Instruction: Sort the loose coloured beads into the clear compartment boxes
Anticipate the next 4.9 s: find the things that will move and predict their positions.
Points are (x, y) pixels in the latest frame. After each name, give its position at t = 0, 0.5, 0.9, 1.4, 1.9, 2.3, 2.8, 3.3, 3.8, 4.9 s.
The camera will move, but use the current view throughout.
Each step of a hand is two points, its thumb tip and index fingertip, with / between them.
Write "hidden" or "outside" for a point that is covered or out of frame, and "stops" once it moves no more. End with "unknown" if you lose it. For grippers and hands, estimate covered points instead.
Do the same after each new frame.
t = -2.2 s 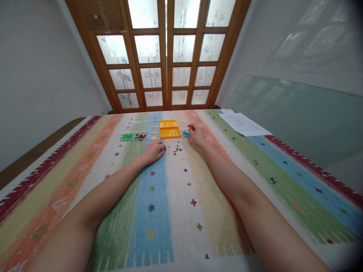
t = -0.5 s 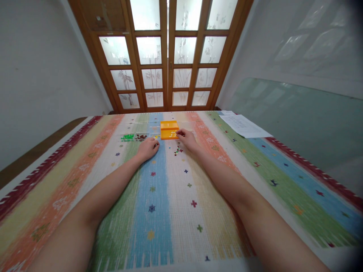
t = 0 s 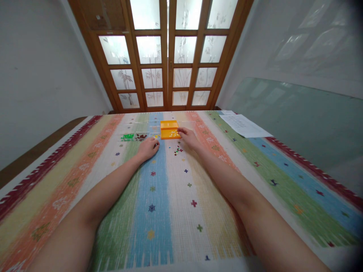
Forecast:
left hand: (159, 145)/(159, 147) (159, 145)/(159, 147) (159, 146)/(159, 147) (161, 147)/(162, 148) (164, 150)/(167, 149) (164, 150)/(165, 150) (163, 150)/(166, 150) (160, 148)/(161, 149) (159, 147)/(159, 148) (156, 141)/(157, 139)
right hand: (180, 133)/(176, 130) (178, 149)/(177, 149) (178, 152)/(176, 151) (172, 147)/(170, 148) (173, 149)/(173, 150) (171, 150)/(169, 150) (173, 148)/(170, 149) (170, 150)/(168, 151) (177, 137)/(175, 137) (178, 135)/(174, 133)

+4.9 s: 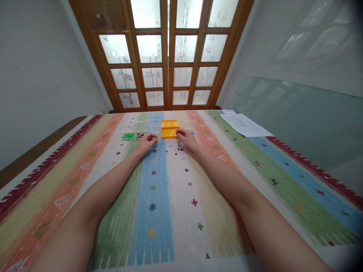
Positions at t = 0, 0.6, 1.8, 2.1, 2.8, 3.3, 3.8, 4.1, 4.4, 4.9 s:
left hand: (157, 140)/(157, 138) (147, 133)/(146, 132) (122, 134)/(123, 135) (131, 132)/(132, 133) (152, 139)/(153, 140) (159, 142)/(160, 144) (166, 151)/(167, 151) stops
right hand: (178, 135)/(175, 132) (178, 135)/(175, 132) (175, 139)/(173, 140) (172, 146)/(170, 147) (169, 146)/(167, 147) (180, 133)/(179, 132) (179, 133)/(176, 129) (180, 132)/(176, 130) (177, 136)/(174, 137) (171, 148)/(170, 149)

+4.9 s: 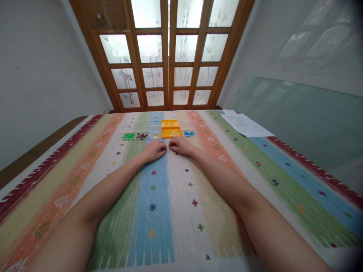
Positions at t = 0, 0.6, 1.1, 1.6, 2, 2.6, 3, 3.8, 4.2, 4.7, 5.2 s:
left hand: (166, 151)/(166, 152) (164, 151)/(165, 151) (164, 151)/(166, 151) (164, 151)/(166, 151) (164, 151)/(166, 152) (152, 140)/(153, 139) (140, 134)/(141, 134) (158, 144)/(160, 145) (168, 152)/(172, 148) (164, 150)/(166, 151) (152, 138)/(153, 138)
right hand: (171, 148)/(170, 149) (185, 130)/(185, 130) (194, 129)/(191, 127) (193, 129)/(191, 128) (184, 133)/(180, 133) (181, 136)/(177, 136) (180, 139)/(177, 140) (174, 146)/(173, 147) (179, 148)/(179, 148) (178, 149)/(177, 149) (178, 154)/(179, 152)

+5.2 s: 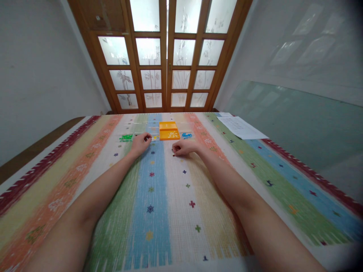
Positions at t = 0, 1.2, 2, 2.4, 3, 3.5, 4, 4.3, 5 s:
left hand: (150, 139)/(152, 139) (122, 132)/(123, 133) (144, 135)/(146, 136) (166, 150)/(168, 151) (171, 153)/(174, 153) (158, 140)/(161, 140) (139, 132)/(143, 134) (139, 134)/(143, 136) (146, 136)/(148, 138)
right hand: (176, 156)/(177, 154) (178, 151)/(178, 149) (178, 134)/(178, 133) (179, 133)/(178, 131) (177, 135)/(177, 135) (178, 136)/(177, 137) (177, 136)/(176, 137) (174, 146)/(175, 146) (174, 156)/(172, 155)

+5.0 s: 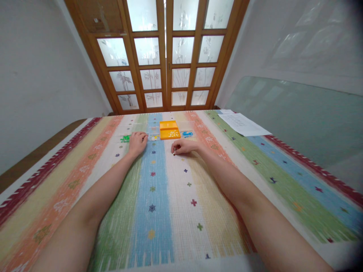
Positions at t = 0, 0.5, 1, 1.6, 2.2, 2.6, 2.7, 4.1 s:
left hand: (147, 136)/(149, 138) (153, 140)/(155, 140) (157, 143)/(159, 143) (169, 154)/(172, 152) (171, 154)/(175, 151) (158, 142)/(162, 139) (153, 138)/(157, 136) (152, 139)/(153, 140)
right hand: (176, 155)/(173, 154) (175, 155)/(173, 154) (173, 150)/(173, 150) (177, 148)/(176, 148) (176, 143)/(176, 145) (178, 143)/(177, 144) (178, 143)/(177, 144) (173, 158)/(173, 158)

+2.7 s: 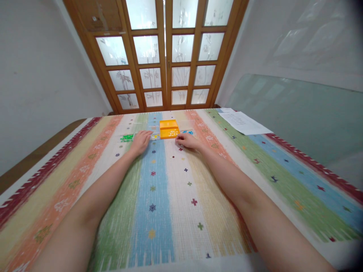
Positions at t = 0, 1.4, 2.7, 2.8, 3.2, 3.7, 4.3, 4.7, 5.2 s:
left hand: (153, 137)/(157, 135) (152, 138)/(154, 140) (173, 157)/(176, 158) (173, 157)/(175, 158) (158, 143)/(160, 143) (141, 135)/(142, 135) (144, 136)/(146, 136) (156, 142)/(159, 140) (160, 146)/(163, 139)
right hand: (178, 142)/(178, 143) (174, 157)/(173, 158) (176, 133)/(175, 133) (176, 133)/(175, 133) (179, 137)/(179, 139) (175, 147)/(174, 149) (185, 131)/(183, 129) (188, 129)/(187, 123) (187, 139)/(185, 133)

